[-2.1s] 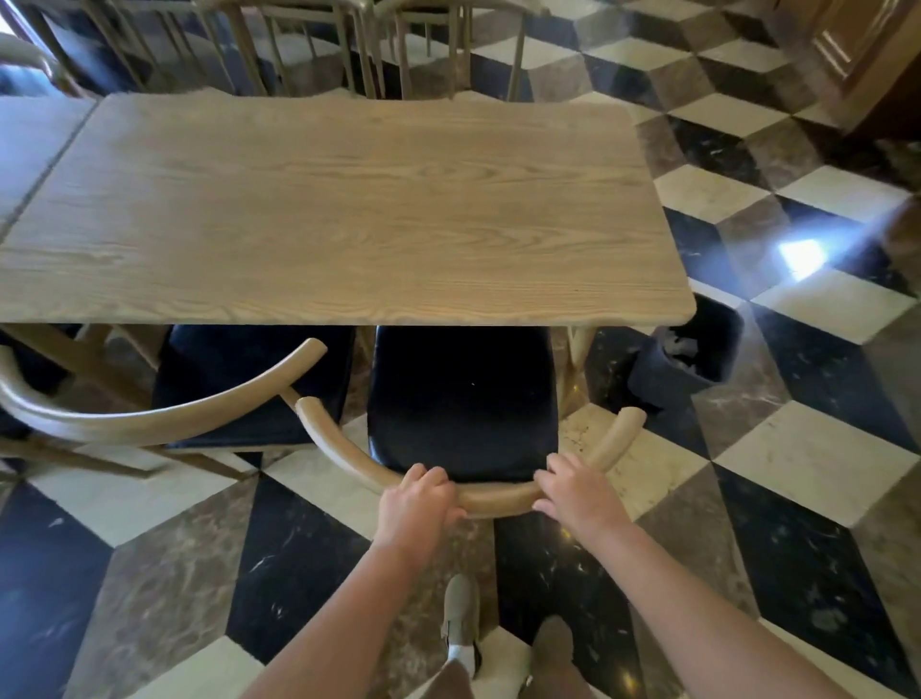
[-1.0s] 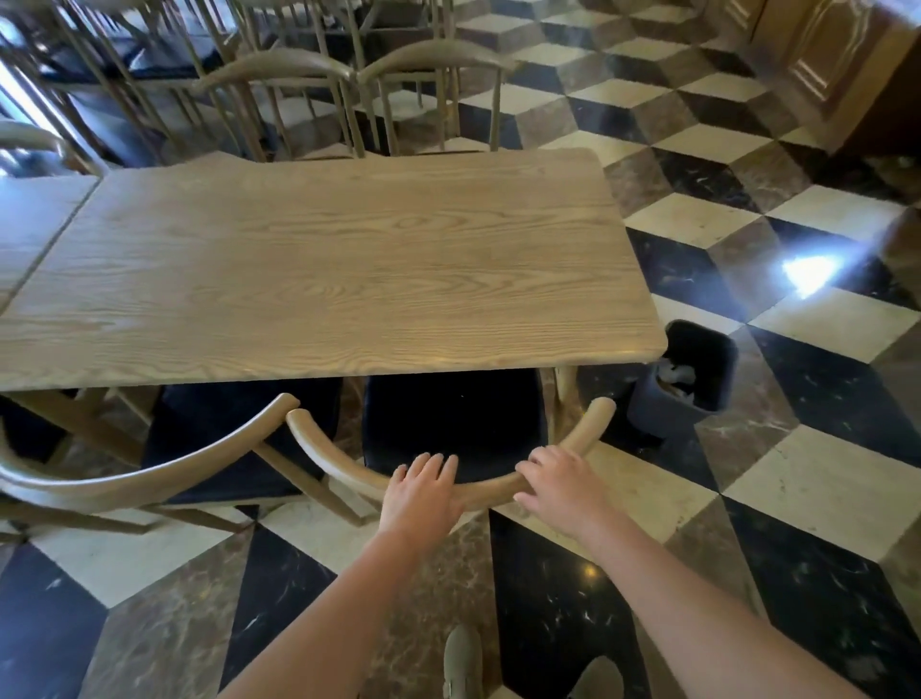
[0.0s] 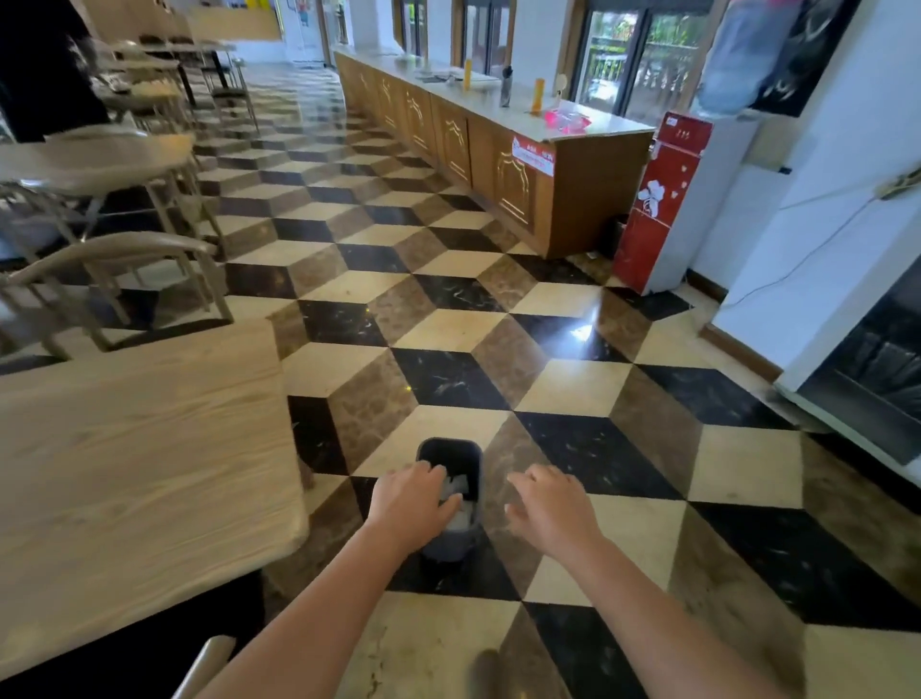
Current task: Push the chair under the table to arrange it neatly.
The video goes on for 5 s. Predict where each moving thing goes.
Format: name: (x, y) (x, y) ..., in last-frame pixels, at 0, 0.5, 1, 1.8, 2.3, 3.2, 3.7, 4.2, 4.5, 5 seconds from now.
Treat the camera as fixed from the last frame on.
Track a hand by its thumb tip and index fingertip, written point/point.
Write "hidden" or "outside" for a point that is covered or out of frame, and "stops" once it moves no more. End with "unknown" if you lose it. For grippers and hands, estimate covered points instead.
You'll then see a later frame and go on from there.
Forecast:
wooden chair with black seat: (127, 295) (127, 295) (127, 295) (127, 295) (127, 295) (127, 295) (127, 295) (127, 295) (153, 297) (144, 306)
left hand: (463, 488)/(447, 478) (512, 346)/(495, 344) (518, 276)/(504, 283) (430, 205)/(418, 208) (370, 182)/(361, 187) (237, 178)/(222, 181) (176, 186)/(161, 192) (141, 213)/(130, 221) (138, 229)/(126, 236) (139, 236)/(143, 241)
right hand: (500, 498)/(504, 469) (544, 350)/(546, 340) (547, 274)/(545, 271) (448, 200)/(446, 200) (378, 175)/(372, 174) (244, 172)/(234, 173) (169, 178)/(159, 182) (124, 207)/(110, 211) (111, 227)/(104, 234) (95, 235)/(101, 239)

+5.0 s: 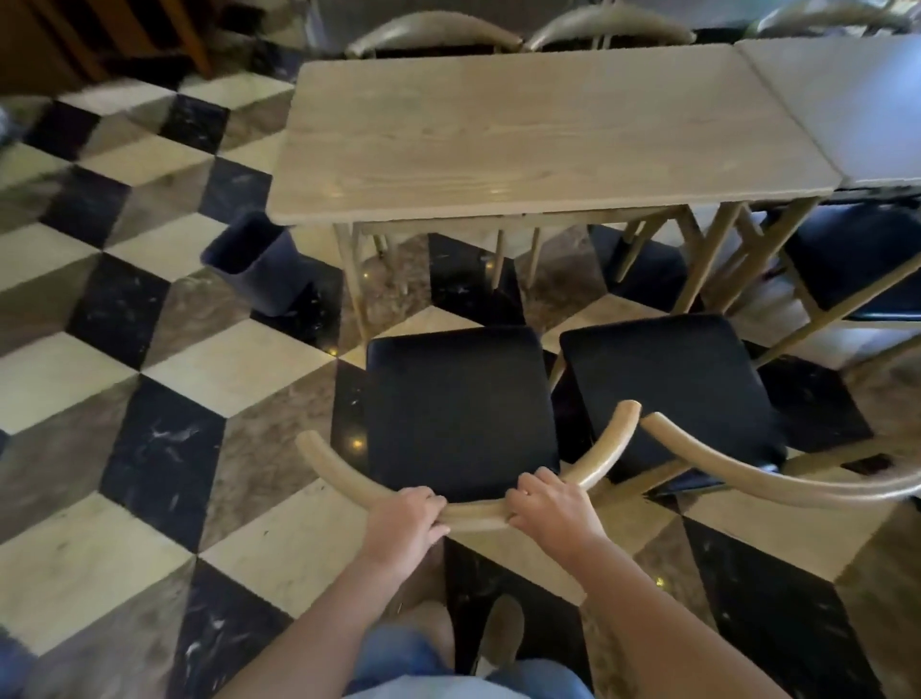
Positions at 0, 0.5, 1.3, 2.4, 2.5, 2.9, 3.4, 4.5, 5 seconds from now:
wooden chair with black seat: (460, 418) (456, 376) (439, 294) stops
wooden chair with black seat: (684, 404) (684, 404) (684, 404) (684, 404) (684, 404) (684, 404) (682, 403) (649, 333) (632, 299)
left hand: (447, 538)/(439, 517) (441, 431)/(428, 411) (414, 278)/(405, 267) (559, 302)/(540, 301) (613, 323)/(593, 319) (828, 453)/(795, 427) (859, 498)/(831, 474) (771, 346)/(735, 344) (715, 264)/(685, 263)
right hand: (529, 515)/(510, 494) (492, 425)/(492, 414) (452, 275)/(456, 268) (584, 291)/(580, 286) (635, 311)/(627, 303) (834, 433)/(814, 411) (890, 495)/(862, 470) (802, 348)/(796, 340) (748, 259)/(745, 254)

